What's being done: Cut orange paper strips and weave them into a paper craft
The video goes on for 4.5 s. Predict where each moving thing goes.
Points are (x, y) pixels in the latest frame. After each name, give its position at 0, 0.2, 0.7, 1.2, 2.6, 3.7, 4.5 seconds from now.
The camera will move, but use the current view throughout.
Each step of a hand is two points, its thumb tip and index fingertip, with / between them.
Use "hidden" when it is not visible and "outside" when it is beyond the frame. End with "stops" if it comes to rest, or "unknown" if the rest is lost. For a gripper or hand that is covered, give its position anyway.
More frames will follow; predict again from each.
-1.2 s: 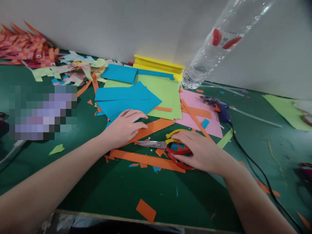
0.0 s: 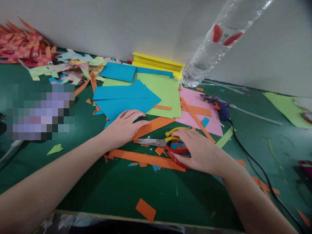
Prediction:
left hand: (136, 125)/(147, 123) (139, 125)/(148, 122) (131, 125)/(148, 127) (129, 126)/(149, 126) (133, 125)/(150, 125) (134, 125)/(150, 125) (108, 99)/(104, 91)

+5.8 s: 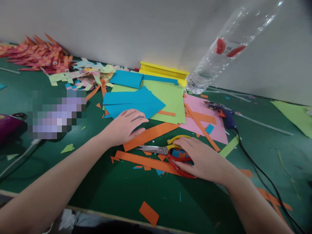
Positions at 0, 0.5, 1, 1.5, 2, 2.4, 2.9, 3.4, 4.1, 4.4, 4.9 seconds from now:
scissors with red and yellow handles: (168, 151) (167, 151) (165, 151) (165, 150) (165, 151) (164, 151) (163, 152) (162, 153) (161, 154) (159, 154) (157, 154)
left hand: (144, 128)/(146, 121) (145, 134)/(152, 130) stops
right hand: (176, 161)/(172, 147) (173, 160)/(170, 146) (172, 160)/(169, 146) (172, 159)/(169, 144) (172, 159)/(169, 145) (171, 159)/(167, 146) (171, 160)/(168, 147) (170, 161)/(167, 149) (168, 162)/(166, 148) (166, 163)/(164, 148) (164, 162)/(162, 148)

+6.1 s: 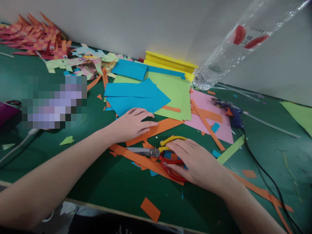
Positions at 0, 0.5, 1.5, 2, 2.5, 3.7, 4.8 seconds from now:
scissors with red and yellow handles: (160, 153) (166, 155) (199, 120) (204, 120) stops
wide orange paper strip: (154, 131) (154, 130) (159, 128) (158, 125) (160, 128) (163, 132) (163, 131)
left hand: (149, 128)/(157, 124) (147, 121)/(153, 118) (147, 135)/(153, 129) (147, 130)/(145, 130) (148, 131)/(145, 131) (147, 124)/(154, 123) (147, 126)/(156, 123)
right hand: (167, 163)/(166, 149) (175, 163)/(169, 149) (201, 125)/(208, 117) (188, 133)/(186, 124) (185, 136)/(181, 126) (189, 136)/(186, 138) (190, 140)/(183, 136)

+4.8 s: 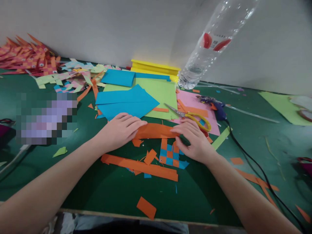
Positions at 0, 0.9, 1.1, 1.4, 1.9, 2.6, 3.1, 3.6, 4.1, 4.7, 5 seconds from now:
wide orange paper strip: (153, 131) (154, 131) (154, 131) (154, 130) (154, 129) (154, 126) (156, 132) (157, 134) (152, 126) (148, 120) (147, 122)
left hand: (137, 128)/(145, 124) (142, 135)/(144, 122) (142, 135)/(144, 123) (141, 133)/(143, 124) (140, 130)/(142, 122) (139, 128)/(141, 124) (141, 130)/(144, 130) (141, 130)/(145, 131) (135, 123)/(139, 123) (132, 119)/(136, 120) (133, 121)/(137, 121)
right hand: (178, 136)/(170, 134) (175, 134)/(171, 130) (176, 133)/(170, 131) (179, 132)/(171, 130) (176, 134)/(170, 131) (173, 134)/(173, 118) (170, 136)/(168, 121) (169, 139)/(167, 124) (167, 131)/(164, 129) (160, 124)/(161, 127) (160, 124)/(160, 125)

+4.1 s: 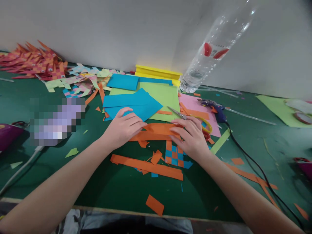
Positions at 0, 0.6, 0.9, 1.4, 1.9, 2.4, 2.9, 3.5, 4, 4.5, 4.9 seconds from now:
wide orange paper strip: (157, 129) (154, 123) (152, 125) (151, 127) (148, 126) (147, 132) (148, 134) (149, 134) (148, 132) (148, 131) (149, 134)
left hand: (142, 125)/(146, 125) (139, 122)/(142, 123) (140, 124)/(143, 124) (140, 124)/(144, 125) (138, 124)/(145, 118) (146, 130)/(150, 125) (145, 128)/(149, 131) (145, 129)/(148, 132) (141, 126)/(145, 130) (143, 127)/(144, 130) (146, 131)/(148, 131)
right hand: (172, 133)/(169, 131) (164, 126)/(165, 129) (165, 126)/(164, 127) (164, 126)/(161, 127) (164, 127)/(162, 129) (162, 131)/(159, 134) (162, 132)/(158, 135) (164, 131)/(158, 135) (161, 131)/(158, 130) (162, 130)/(160, 133) (161, 132)/(159, 135)

